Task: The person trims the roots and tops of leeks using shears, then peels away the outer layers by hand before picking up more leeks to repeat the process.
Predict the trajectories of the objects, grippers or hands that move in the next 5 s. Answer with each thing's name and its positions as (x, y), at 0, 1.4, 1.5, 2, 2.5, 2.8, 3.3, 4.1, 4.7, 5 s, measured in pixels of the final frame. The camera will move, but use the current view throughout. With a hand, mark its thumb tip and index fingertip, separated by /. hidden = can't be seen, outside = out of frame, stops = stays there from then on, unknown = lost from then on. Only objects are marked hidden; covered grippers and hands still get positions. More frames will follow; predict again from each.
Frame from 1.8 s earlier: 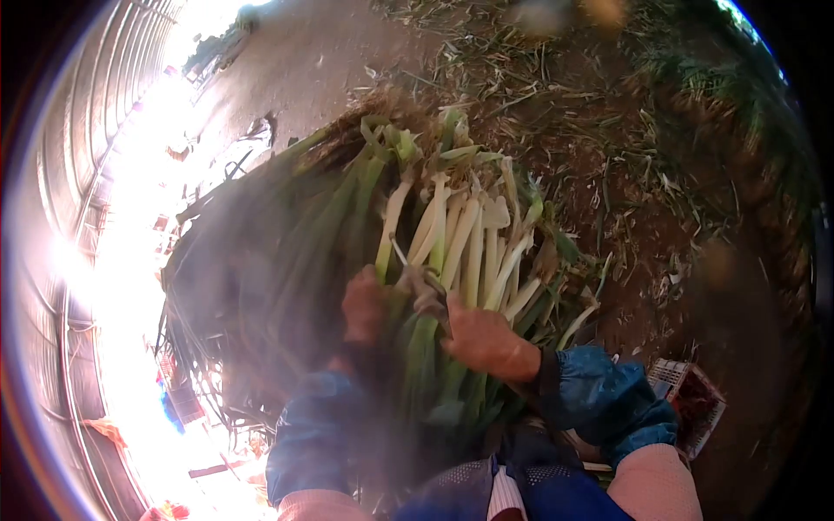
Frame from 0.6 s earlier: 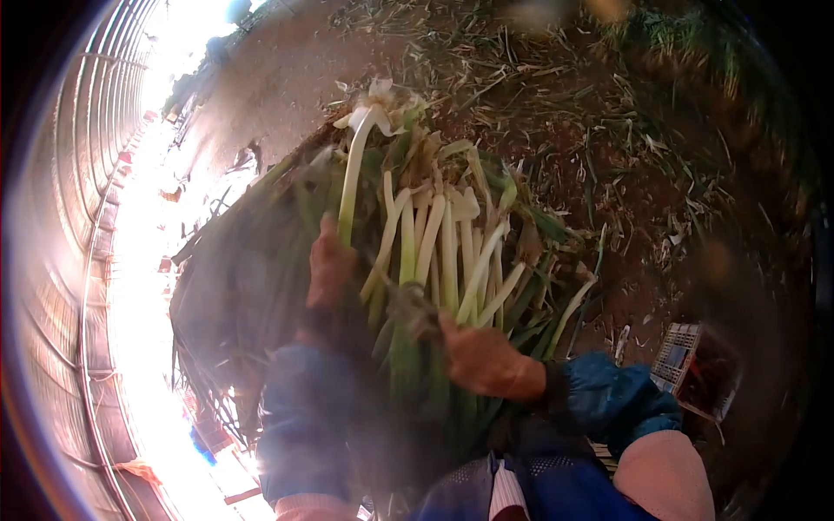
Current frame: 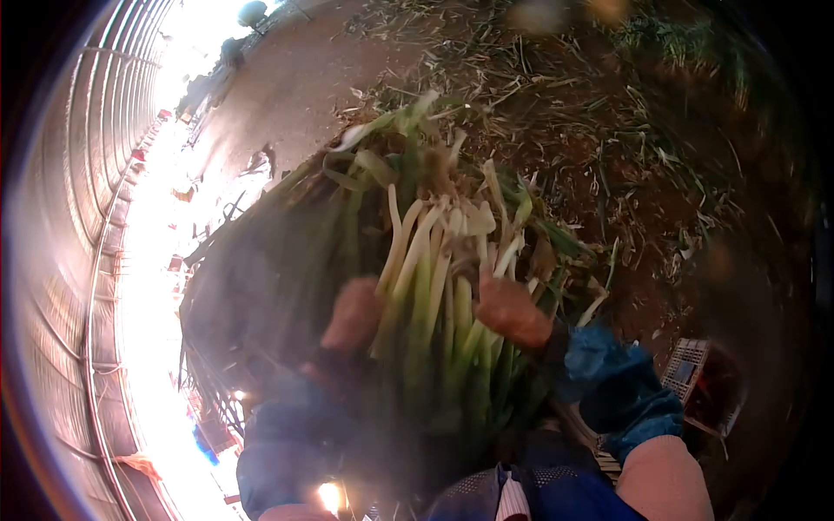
metal trimming shears: (464, 258) (439, 306) (427, 312) (401, 326) (392, 316) (387, 315) (399, 296) (434, 272) (413, 266) (406, 248)
slender leek with green leaves: hidden (378, 256) (375, 255) (362, 258) (356, 256) (357, 260) (366, 293) (387, 277) (388, 288) (387, 288)
left hand: (378, 303)/(382, 294) (373, 300)/(367, 283) (375, 303)/(371, 288) (363, 291)/(350, 283) (353, 293)/(344, 285) (356, 300)/(346, 293) (372, 346)/(360, 336) (385, 332)/(379, 321) (389, 353)/(380, 331) (383, 353)/(377, 337)
right hand: (478, 303)/(487, 266) (465, 351)/(466, 316) (461, 364)/(456, 330) (431, 371)/(437, 338) (423, 358)/(427, 333) (420, 355)/(420, 322) (429, 335)/(430, 299) (451, 316)/(465, 280) (441, 299)/(443, 274) (431, 279)/(435, 251)

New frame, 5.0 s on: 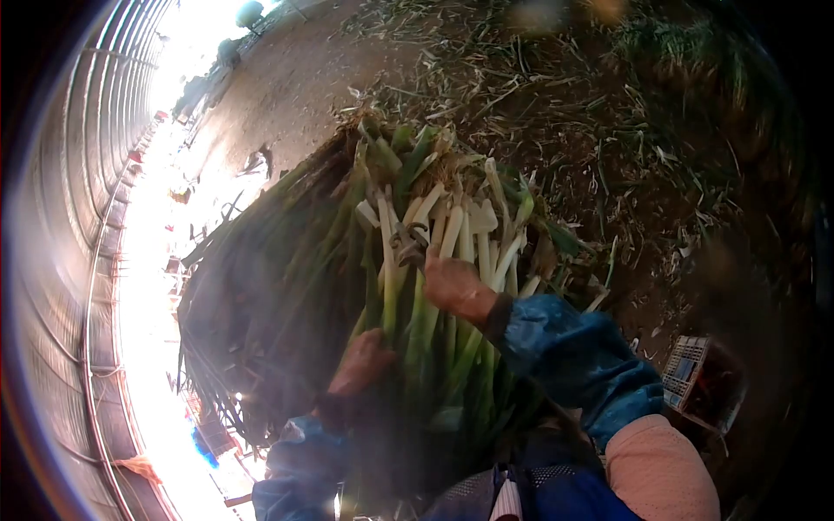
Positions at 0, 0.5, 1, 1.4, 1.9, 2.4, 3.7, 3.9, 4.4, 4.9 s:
metal trimming shears: (409, 246) (493, 264) (508, 310) hidden hidden hidden hidden hidden hidden hidden
slender leek with green leaves: (390, 287) (392, 249) hidden hidden hidden (403, 263) stops
pair of peeled leeks: hidden hidden hidden hidden hidden (574, 376) (564, 306) (534, 305) (513, 285) (512, 280)
bunch of peeled leeks: (469, 258) (452, 288) (447, 288) (457, 308) (457, 308) (457, 308) (457, 308) (457, 308) (445, 294) (446, 296)
left hand: (387, 353)/(380, 337) (435, 292)/(396, 262) (426, 321)/(418, 297) (523, 312)/(510, 285) (504, 304)/(485, 266) (429, 317)/(390, 274) (439, 308)/(408, 269) (438, 308)/(402, 272) (431, 312)/(390, 272) (545, 323)/(543, 330)
right hand: (434, 277)/(438, 249) (477, 296)/(495, 261) (510, 347)/(528, 329) (627, 471)/(634, 473) outside (597, 396)/(604, 393) (553, 320)/(544, 322) (523, 313)/(516, 321) (499, 305)/(497, 308) (500, 301)/(500, 314)

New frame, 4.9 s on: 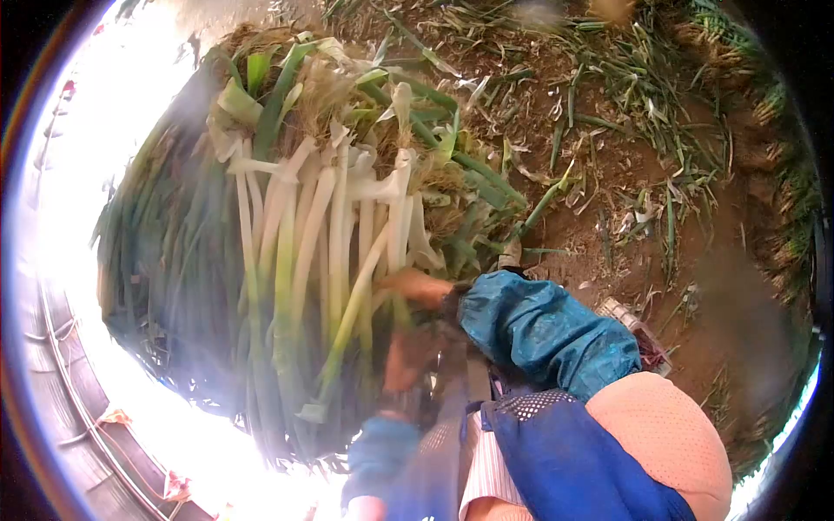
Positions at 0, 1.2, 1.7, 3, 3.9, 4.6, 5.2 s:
pair of peeled leeks: (397, 254) (390, 267) (389, 258) (388, 261) (388, 261) (396, 259) (368, 276)
pale strip of leek skin: (421, 237) (464, 81) hidden hidden hidden hidden hidden
yellow-green leek peel: (403, 111) (403, 111) (403, 111) (403, 111) (438, 59) hidden hidden
left hand: (419, 327)/(424, 319) (372, 299)/(389, 285) (384, 294)/(393, 287) (368, 305)/(383, 292) (376, 302)/(389, 291) (376, 299)/(392, 288) (397, 307)/(400, 298)
right hand: (376, 284)/(380, 291) (476, 72)/(475, 64) (429, 232)/(424, 219) (454, 164)/(459, 137) (458, 7)/(458, 7) (380, 59)/(376, 41) (381, 247)/(360, 223)

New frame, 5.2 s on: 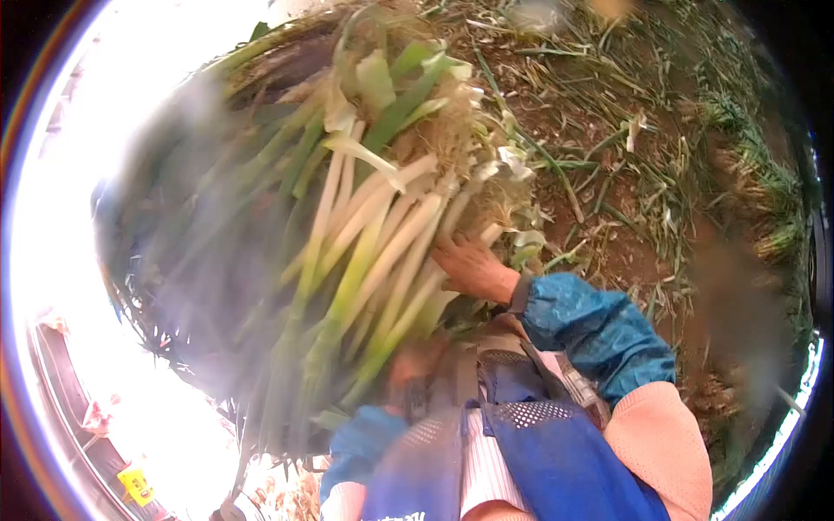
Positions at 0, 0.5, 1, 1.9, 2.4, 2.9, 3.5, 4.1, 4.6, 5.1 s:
slender leek with green leaves: (309, 267) (321, 226) (344, 240) (392, 266) (417, 292) (421, 296) (418, 311) (429, 317) (416, 333) (413, 348)
bunch of peeled leeks: (371, 280) (382, 264) (389, 270) (405, 290) (415, 304) (418, 301) (406, 316) (406, 310) (386, 325) (364, 343)
broad green leek leaf: (401, 111) (401, 111) (454, 128) hidden hidden hidden hidden hidden hidden hidden
green leek leaf with pale sheath: hidden hidden hidden (397, 133) (436, 157) (542, 104) hidden hidden hidden hidden
left hand: (438, 339)/(438, 330) (354, 249)/(313, 221) (362, 267)/(336, 256) (398, 300)/(376, 288) (411, 318)/(396, 312) (417, 325)/(401, 315) (411, 341)/(390, 321) (413, 354)/(394, 324) (404, 368)/(383, 335) (387, 377)/(383, 353)
right hand: (449, 283)/(439, 255) (381, 203)/(388, 155) (572, 70)/(580, 73) (515, 80)/(516, 30) (475, 131)/(469, 125) (425, 198)/(412, 139) (458, 160)/(452, 153) (505, 181)/(500, 142) (463, 156)/(446, 138) (440, 94)/(431, 89)

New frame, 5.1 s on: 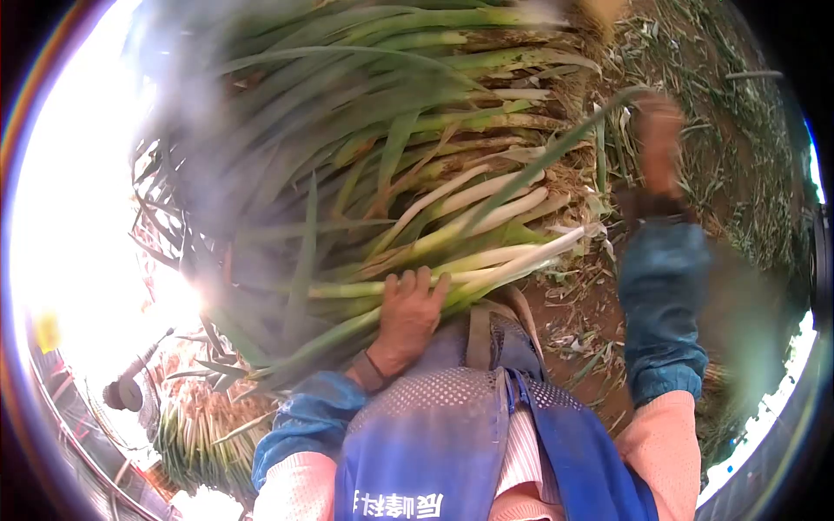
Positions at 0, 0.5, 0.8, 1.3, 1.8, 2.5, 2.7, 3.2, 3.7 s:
slender leek with green leaves: (476, 287) (476, 286) (477, 286) (475, 286) (474, 287) (482, 289) (484, 286) (486, 288) (494, 290)
bunch of peeled leeks: (437, 258) (443, 258) (439, 253) (455, 238) (443, 252) (453, 258) (452, 252) (473, 246) (479, 249)
long olive-green leek leaf: hidden (322, 230) (466, 156) hidden hidden hidden hidden hidden hidden
green and white leek peel: hidden hidden hidden hidden hidden (586, 115) (763, 116) hidden hidden
left hand: (435, 304)/(444, 278) (434, 306)/(444, 280) (433, 305)/(445, 281) (434, 307)/(448, 281) (437, 304)/(447, 281) (429, 319)/(443, 290) (434, 311)/(443, 288) (441, 223)/(431, 215) (467, 227)/(458, 208)
right hand: (637, 106)/(629, 95) (415, 257)/(394, 234) (612, 74)/(600, 67) (406, 244)/(397, 231) (464, 205)/(441, 194) (626, 116)/(618, 102) (731, 113)/(740, 110) (517, 174)/(521, 164) (516, 198)/(522, 179)

